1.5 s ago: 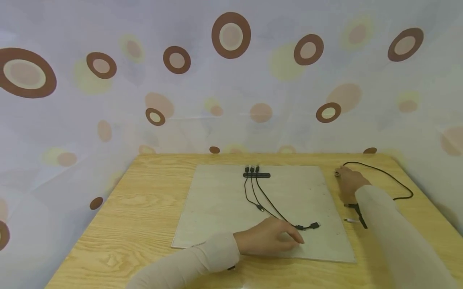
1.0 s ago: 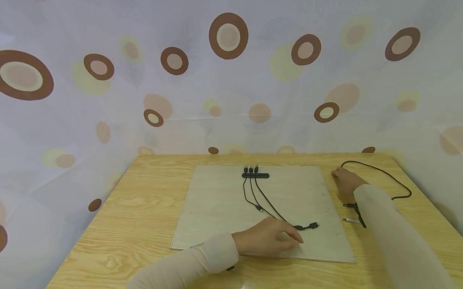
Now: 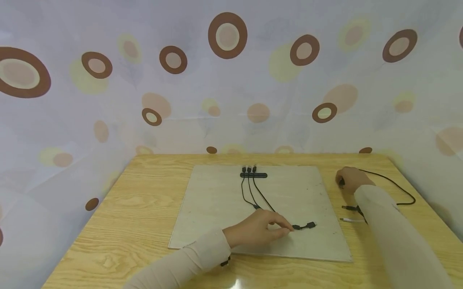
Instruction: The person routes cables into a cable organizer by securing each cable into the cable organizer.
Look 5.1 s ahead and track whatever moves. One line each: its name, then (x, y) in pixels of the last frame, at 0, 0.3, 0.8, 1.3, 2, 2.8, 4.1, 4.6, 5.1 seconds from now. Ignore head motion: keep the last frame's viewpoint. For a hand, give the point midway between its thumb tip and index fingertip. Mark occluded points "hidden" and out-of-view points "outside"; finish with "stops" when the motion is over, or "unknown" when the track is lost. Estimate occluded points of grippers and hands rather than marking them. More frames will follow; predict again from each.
black USB cable with barrel plug: (407, 192) (417, 206) (421, 219) (422, 223) (399, 182) (406, 179) (378, 172) (359, 163) (341, 160)
right hand: (341, 183) (339, 185) (340, 183) (342, 179) (348, 153) (356, 143) (381, 116) (390, 101) (401, 94)

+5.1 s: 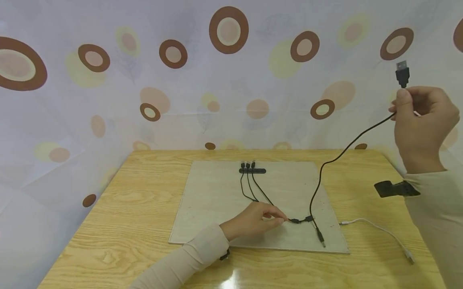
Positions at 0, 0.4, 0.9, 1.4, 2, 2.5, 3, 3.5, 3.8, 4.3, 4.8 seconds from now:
black USB cable with barrel plug: (340, 156) (338, 152) (337, 150) (336, 153) (341, 172) (326, 184) (317, 196) (305, 198) (300, 207) (291, 214) (275, 220)
left hand: (289, 217) (286, 215) (280, 212) (274, 213) (267, 211) (256, 209) (249, 208) (242, 205) (239, 203) (235, 197) (230, 191)
right hand: (399, 91) (400, 92) (402, 91) (404, 93) (391, 107) (373, 116) (343, 132) (337, 140) (336, 142) (323, 150) (309, 157)

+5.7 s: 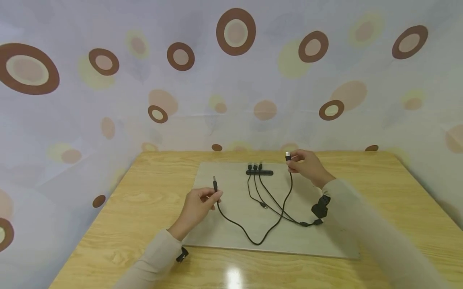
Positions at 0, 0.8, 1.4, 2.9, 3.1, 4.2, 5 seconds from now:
black USB cable with barrel plug: (268, 231) (265, 233) (263, 235) (264, 239) stops
right hand: (290, 159) (278, 152) (274, 157) (270, 162) stops

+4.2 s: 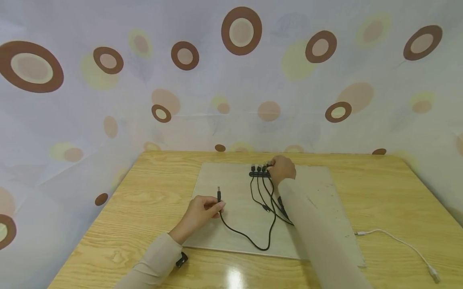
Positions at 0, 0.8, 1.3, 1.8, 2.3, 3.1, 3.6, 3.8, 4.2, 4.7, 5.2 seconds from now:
black USB cable with barrel plug: (268, 245) (268, 245) (268, 245) (266, 245) (264, 245) (265, 246) (260, 244) (259, 244) (257, 243) stops
left hand: (230, 203) (230, 203) (230, 203) (228, 202) (227, 203) (228, 204) (223, 199) (221, 198) (221, 200) (225, 200) (232, 202)
right hand: (273, 166) (273, 168) (274, 168) (273, 166) (272, 167) (275, 169) (276, 170) (278, 171) (285, 175) (287, 177) (300, 170)

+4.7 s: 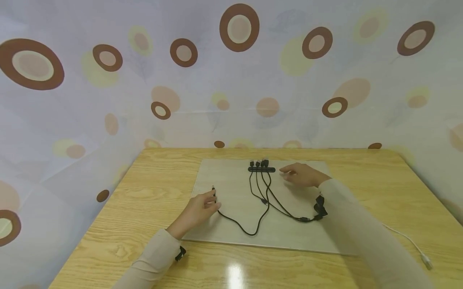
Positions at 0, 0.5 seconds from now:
right hand: (285, 172) (297, 165)

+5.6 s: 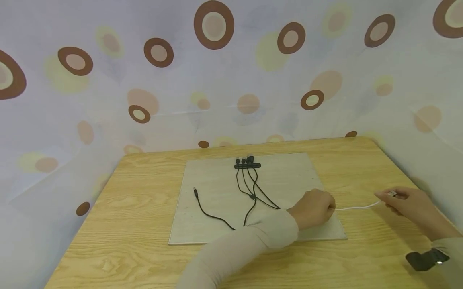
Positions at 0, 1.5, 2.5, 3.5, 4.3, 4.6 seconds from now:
white USB cable: (357, 207) (280, 182) (259, 179) stops
left hand: (333, 207) (266, 204) (261, 199) (265, 199) (268, 197) (269, 197)
right hand: (378, 195) (295, 158) (266, 155) (262, 158) stops

